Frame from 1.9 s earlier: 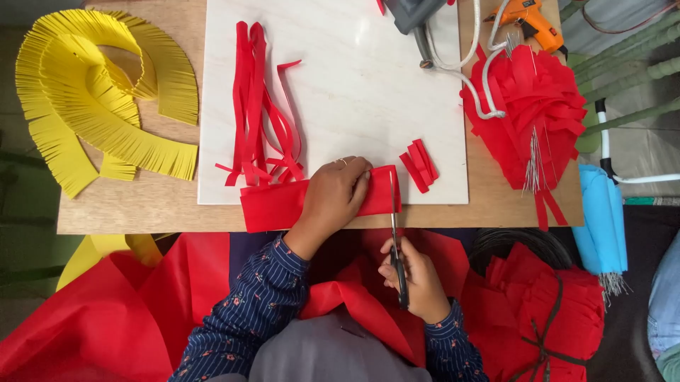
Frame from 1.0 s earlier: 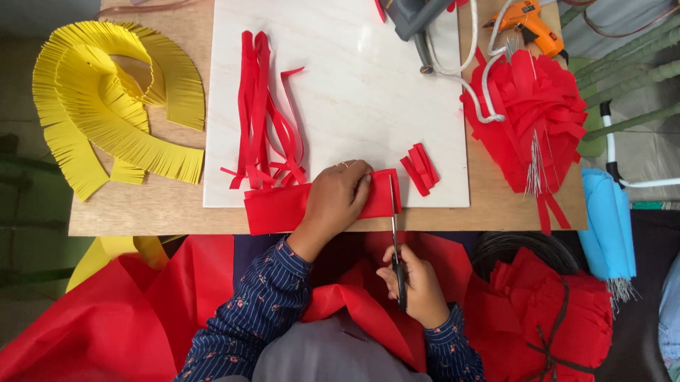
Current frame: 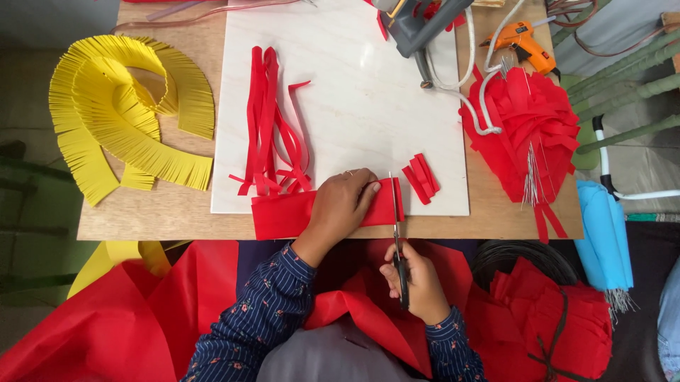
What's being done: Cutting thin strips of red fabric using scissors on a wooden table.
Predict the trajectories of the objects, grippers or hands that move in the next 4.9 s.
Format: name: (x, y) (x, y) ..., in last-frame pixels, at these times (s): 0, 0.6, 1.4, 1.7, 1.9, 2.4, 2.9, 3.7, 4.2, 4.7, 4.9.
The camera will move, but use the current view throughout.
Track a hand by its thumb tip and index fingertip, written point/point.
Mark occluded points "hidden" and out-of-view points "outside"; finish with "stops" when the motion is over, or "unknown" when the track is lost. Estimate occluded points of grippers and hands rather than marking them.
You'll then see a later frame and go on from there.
black-handled scissors: (397, 242) (397, 242) (398, 239) (399, 239) (398, 237) (408, 252) (392, 256) (390, 251) (391, 244) (390, 239) (389, 238)
right hand: (381, 265)/(387, 265) (380, 266)/(387, 265) (383, 265)/(389, 264) (381, 263)/(386, 261) (379, 261)/(385, 260) (393, 277)/(397, 273) (377, 282)/(383, 276) (374, 279)/(383, 278) (374, 271)/(381, 269) (373, 267)/(381, 267) (370, 264)/(378, 264)

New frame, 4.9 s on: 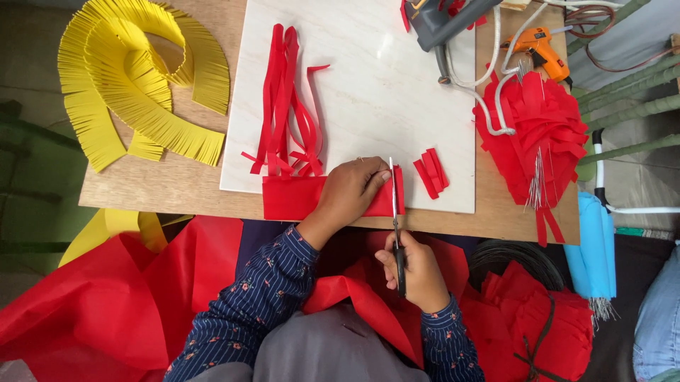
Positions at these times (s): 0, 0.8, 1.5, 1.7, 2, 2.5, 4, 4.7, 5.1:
black-handled scissors: (396, 228) (453, 193) (436, 174) (438, 170) (439, 168) (469, 193) (406, 238) stops
folded red fabric band: (331, 195) (328, 197) (343, 198) stops
left hand: (386, 173)/(385, 178) (387, 172)/(384, 177) (387, 179)/(380, 175) (382, 178)/(378, 175) (377, 175)/(376, 170) stops
right hand: (375, 252)/(383, 254) (404, 220)/(426, 215) (398, 201)/(420, 194) (402, 196)/(423, 190) (402, 196)/(423, 190) (430, 219)/(445, 211) (388, 261)/(394, 254) (385, 264)/(395, 260) (386, 264)/(397, 260)

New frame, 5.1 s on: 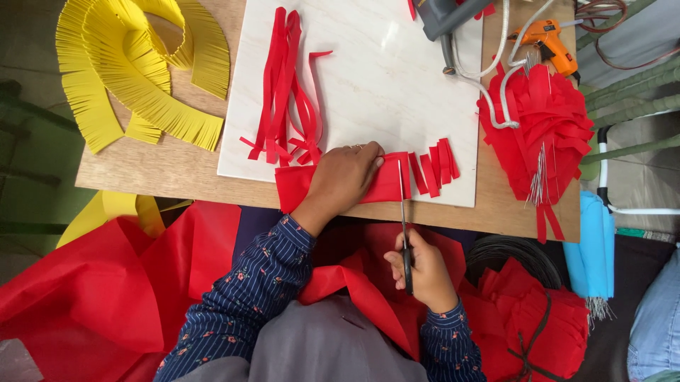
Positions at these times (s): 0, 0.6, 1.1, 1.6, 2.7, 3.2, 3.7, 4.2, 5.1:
black-handled scissors: (405, 227) (406, 220) (407, 216) (418, 235) (398, 230) (399, 226) (398, 222) (398, 221) (411, 213)
right hand: (385, 255)/(395, 251) (387, 247)/(396, 245) (387, 240)/(394, 240) (402, 259)/(405, 258) (380, 254)/(387, 250) (379, 254)/(388, 251) (379, 248)/(388, 247) (379, 248)/(388, 246) (390, 236)/(396, 236)

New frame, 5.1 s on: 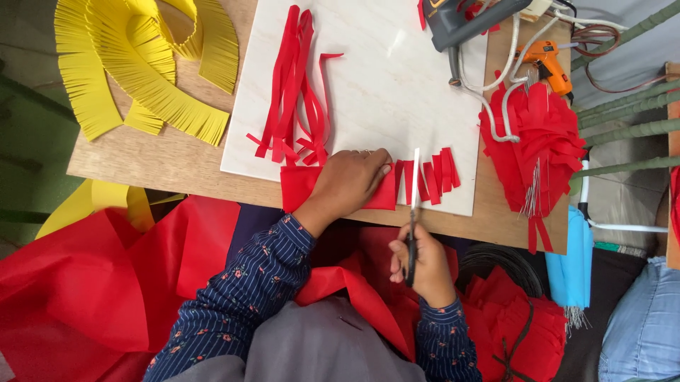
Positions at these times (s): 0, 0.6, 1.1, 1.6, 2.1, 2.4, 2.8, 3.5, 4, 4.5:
black-handled scissors: (412, 220) (424, 165) (433, 168) (431, 156) (448, 231) (408, 264) (397, 252) (395, 240) stops
right hand: (391, 241)/(396, 241) (390, 190)/(412, 182) (394, 196)/(418, 189) (401, 181)/(417, 175) (438, 262)/(421, 238) (400, 289)/(389, 275) (387, 276)/(381, 264) (376, 259)/(380, 252) stops

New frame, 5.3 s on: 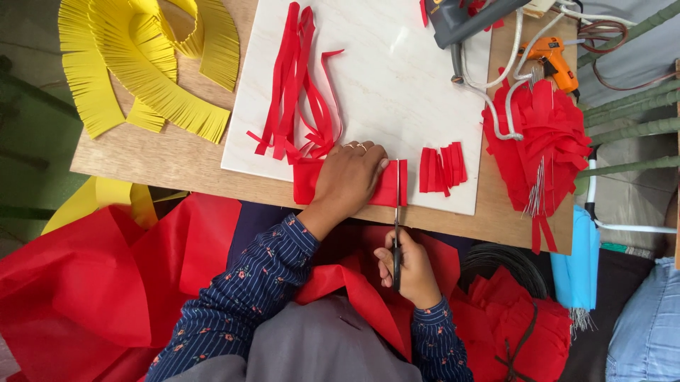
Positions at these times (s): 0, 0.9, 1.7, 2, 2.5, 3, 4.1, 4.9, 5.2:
black-handled scissors: (397, 224) (400, 221) (439, 156) (444, 153) (460, 155) (432, 172) (441, 170) (445, 157) (447, 161)
folded red fabric band: (347, 183) (348, 185) (347, 183) (348, 183) (349, 182) (348, 183) (357, 175) (362, 171) (363, 172)
right hand: (375, 250)/(384, 250) (379, 244)/(383, 247) (394, 172)/(421, 171) (401, 170)/(429, 169) (420, 166)/(442, 162) (392, 194)/(416, 189) (402, 194)/(424, 190) (405, 178)/(429, 174) (408, 180)/(432, 177)

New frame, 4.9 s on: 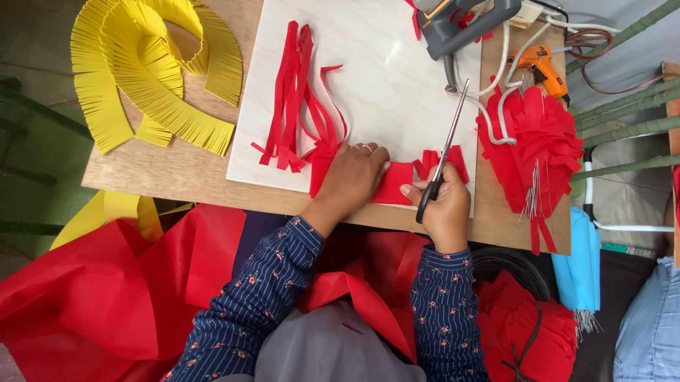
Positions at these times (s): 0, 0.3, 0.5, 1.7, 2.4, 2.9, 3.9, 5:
black-handled scissors: (441, 164) (443, 168) (454, 185) (405, 236) (403, 234) (402, 234) (406, 227) (397, 244)
right hand: (402, 186)/(426, 181) (406, 188)/(429, 184) (418, 196)/(437, 194) (384, 257)/(389, 253) (380, 256)/(386, 255) (378, 257)/(386, 257) (385, 247)/(390, 249) (378, 264)/(380, 259)

